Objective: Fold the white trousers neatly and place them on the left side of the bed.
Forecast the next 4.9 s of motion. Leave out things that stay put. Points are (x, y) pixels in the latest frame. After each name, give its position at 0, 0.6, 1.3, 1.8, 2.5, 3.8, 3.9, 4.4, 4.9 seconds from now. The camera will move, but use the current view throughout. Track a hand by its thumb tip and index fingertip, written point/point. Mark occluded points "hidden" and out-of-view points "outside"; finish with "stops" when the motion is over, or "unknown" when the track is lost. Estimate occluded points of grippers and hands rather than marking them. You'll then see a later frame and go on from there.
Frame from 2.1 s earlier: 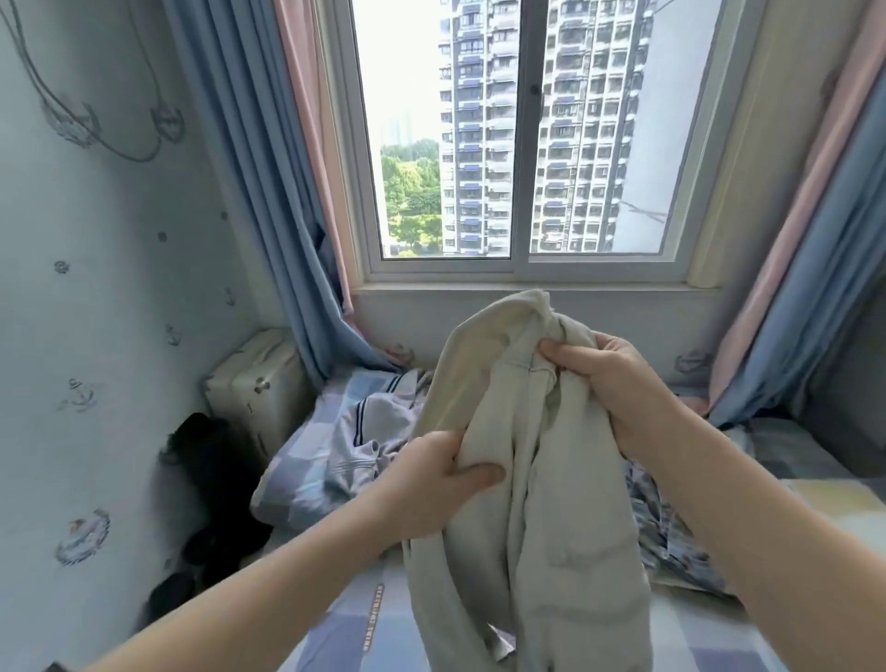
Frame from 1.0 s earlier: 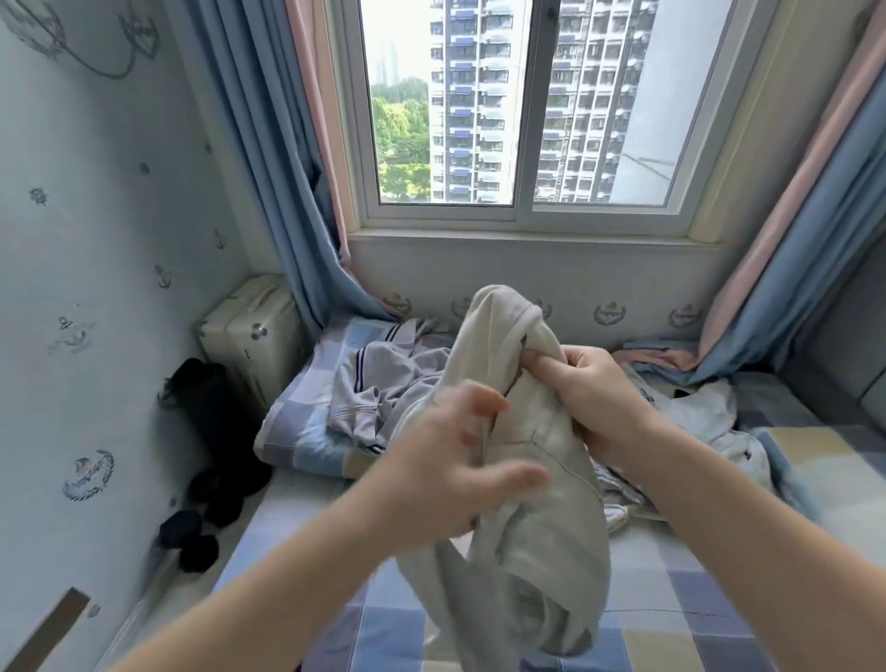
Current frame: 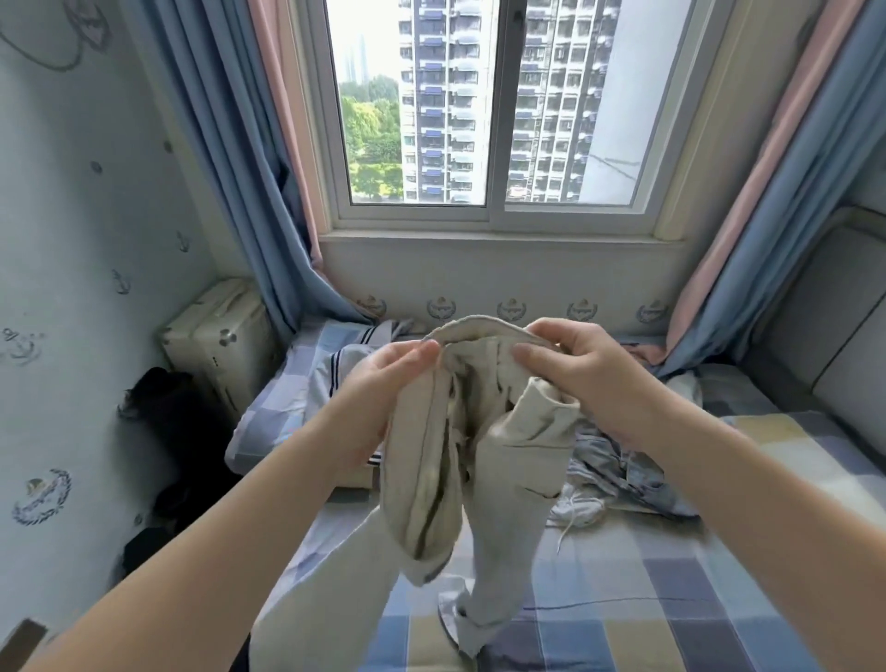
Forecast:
white trousers: (464, 464) (527, 465) (473, 496) (484, 492) (492, 484) (491, 212) (497, 215) (552, 217) (535, 244)
left hand: (439, 351)/(440, 353) (450, 377)/(445, 395) (423, 323)/(411, 332) (331, 397)/(335, 392) (355, 384)/(351, 359) (401, 4)/(428, 9) outside (574, 43)/outside outside
right hand: (510, 351)/(511, 363) (617, 344)/(620, 357) (561, 417)/(561, 427) (657, 405)/(633, 404) (646, 380)/(647, 371) outside outside outside outside/(659, 31)

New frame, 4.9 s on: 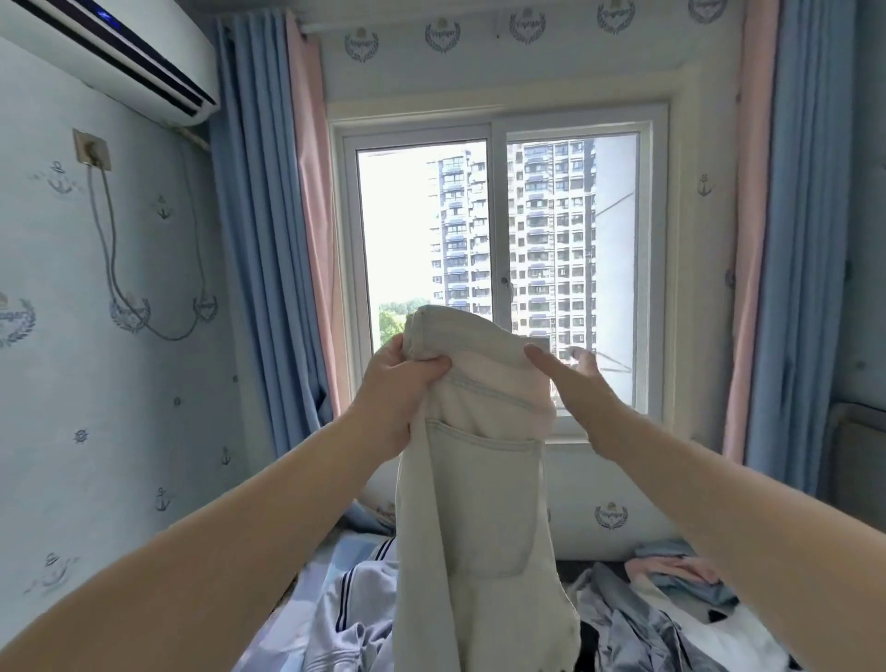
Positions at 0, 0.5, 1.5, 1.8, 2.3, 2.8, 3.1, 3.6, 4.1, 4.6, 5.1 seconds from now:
white trousers: (478, 506) (521, 642) (497, 654) outside outside outside outside outside outside outside outside
left hand: (450, 365)/(446, 340) (449, 405)/(443, 363) (458, 547)/(449, 550) outside outside outside outside outside outside outside outside
right hand: (522, 342)/(554, 350) (569, 436)/(553, 428) (510, 547)/(513, 549) outside outside outside outside outside outside outside outside

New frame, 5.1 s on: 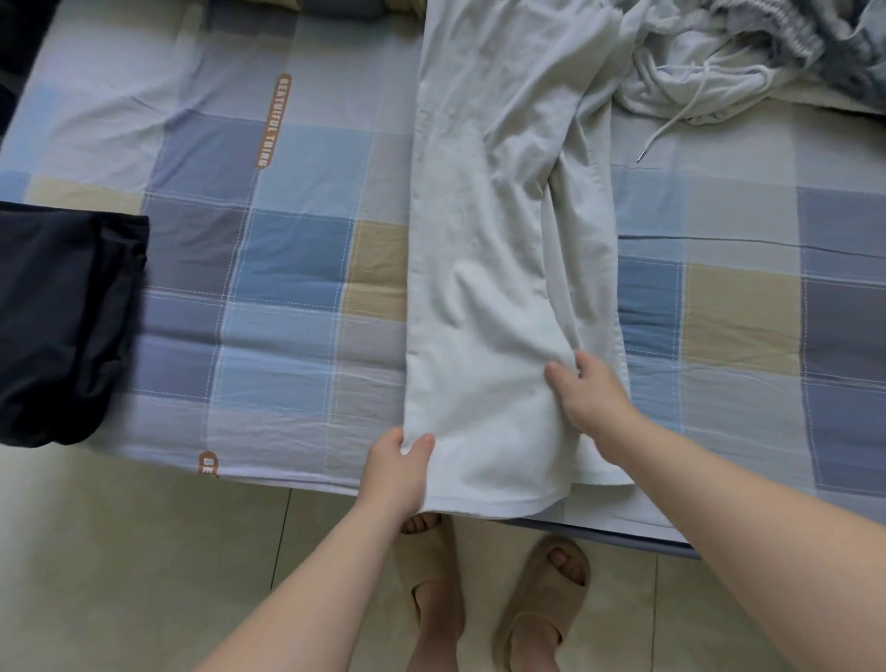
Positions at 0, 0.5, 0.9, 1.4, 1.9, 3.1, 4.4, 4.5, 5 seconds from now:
white trousers: (509, 236) (543, 242) (541, 246) (545, 150) hidden hidden outside outside outside
left hand: (438, 423)/(423, 428) (513, 429)/(508, 441) (539, 424)/(511, 416) (546, 401)/(511, 390) unknown
right hand: (549, 357)/(545, 358) (617, 397)/(619, 401) (626, 428)/(623, 425) (785, 385)/(811, 362) unknown

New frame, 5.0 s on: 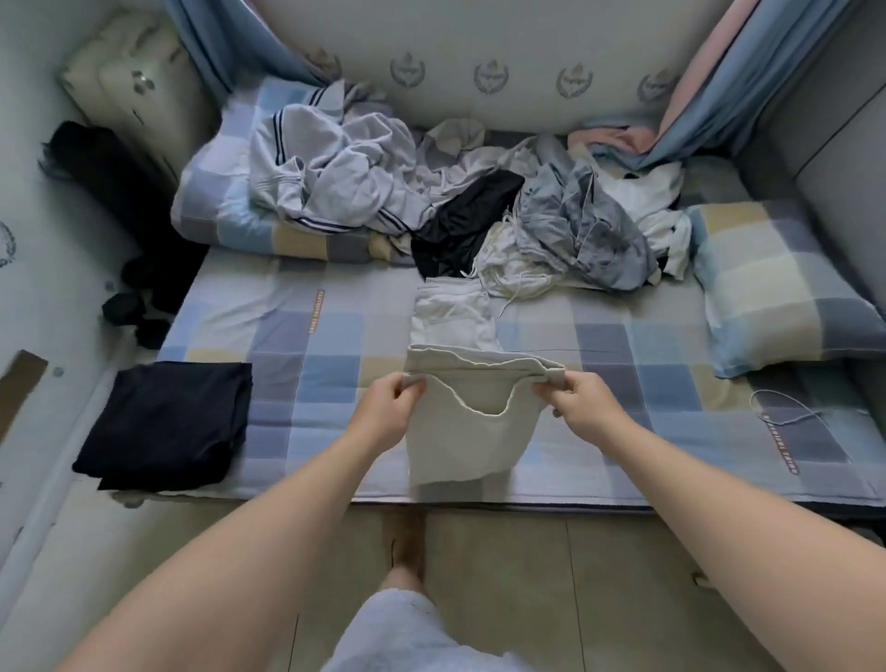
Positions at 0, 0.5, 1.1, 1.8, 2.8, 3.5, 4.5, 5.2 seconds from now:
white trousers: (468, 395) (461, 340) (462, 361) (458, 367) (457, 358) (457, 374) (458, 389) (369, 398)
left hand: (420, 381)/(419, 398) (426, 280)/(428, 293) (442, 321)/(432, 318) (432, 426)/(418, 432) (418, 367)/(419, 370) (445, 360)/(435, 342) (430, 366)/(418, 376) (314, 381)/(307, 396)
right hand: (536, 388)/(538, 400) (510, 285)/(507, 289) (478, 306)/(491, 298) (481, 435)/(506, 433) (510, 359)/(510, 360) (461, 352)/(470, 336) (476, 362)/(478, 377) (379, 353)/(384, 352)

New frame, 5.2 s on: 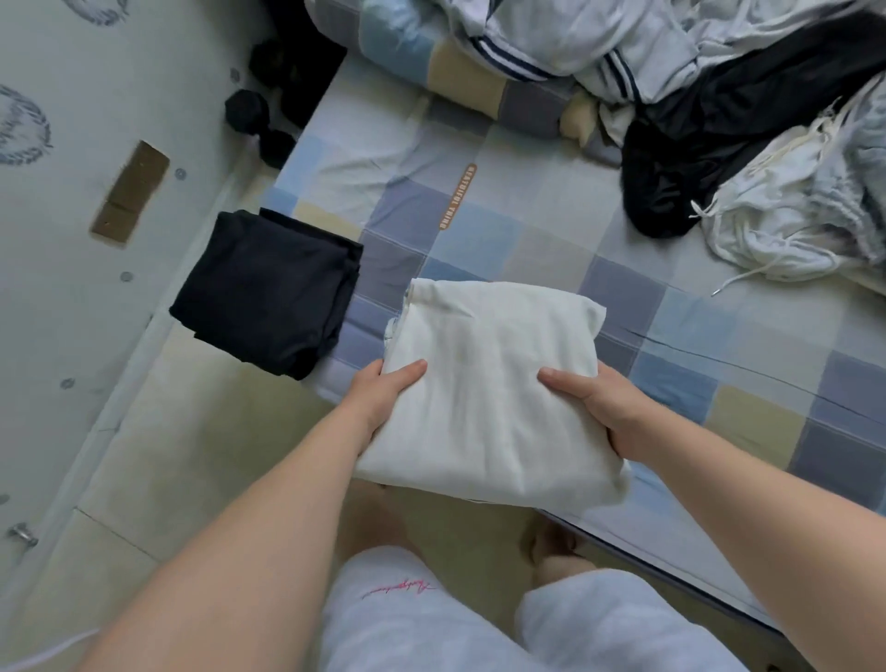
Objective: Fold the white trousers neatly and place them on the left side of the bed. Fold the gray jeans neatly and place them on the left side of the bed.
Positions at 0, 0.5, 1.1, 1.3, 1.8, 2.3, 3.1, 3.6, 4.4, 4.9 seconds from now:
white trousers: (491, 391) (300, 298) stops
left hand: (427, 362)/(413, 367) (204, 248)/(204, 245) (205, 263)/(186, 229) (233, 271)/(237, 237) (264, 277)/(263, 245) (221, 254)/(230, 226) (730, 353)/(725, 287) (878, 376)/(876, 319) outside outside
right hand: (538, 370)/(542, 355) (282, 287)/(294, 278) (285, 310)/(329, 283) (238, 303)/(262, 247) (256, 308)/(285, 262) (235, 277)/(264, 231) (852, 485)/outside outside outside outside

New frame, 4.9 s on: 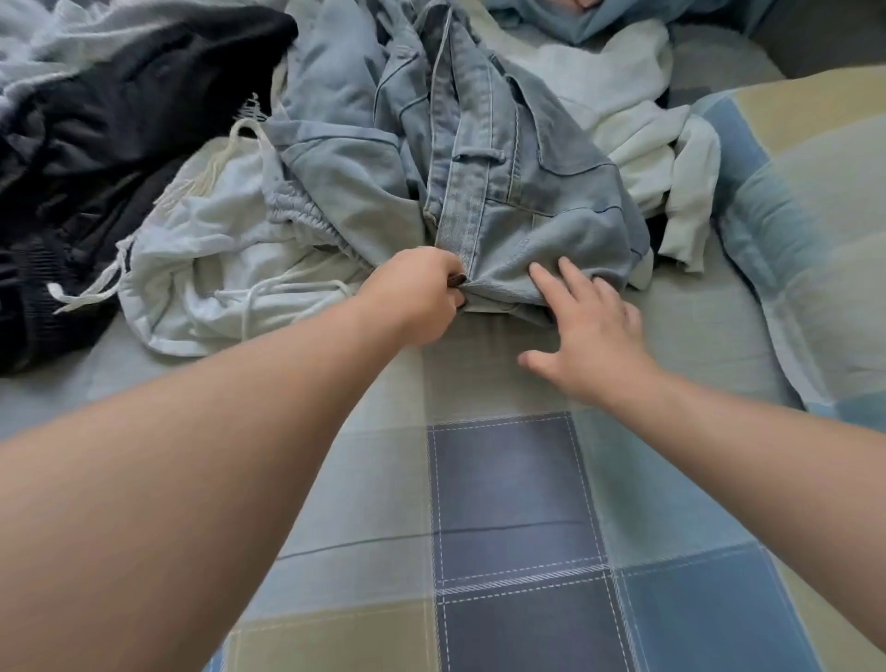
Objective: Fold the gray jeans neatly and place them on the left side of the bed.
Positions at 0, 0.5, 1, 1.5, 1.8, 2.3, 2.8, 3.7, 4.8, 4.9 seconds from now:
gray jeans: (464, 173) (404, 393) (374, 562) (410, 459) (412, 471) hidden hidden hidden hidden hidden
left hand: (456, 291)/(448, 296) outside outside (334, 302)/(328, 332) (316, 365)/(332, 371) unknown
right hand: (517, 354)/(532, 263) (513, 664)/(513, 669) outside (357, 280)/(378, 209) (352, 327)/(367, 267) unknown

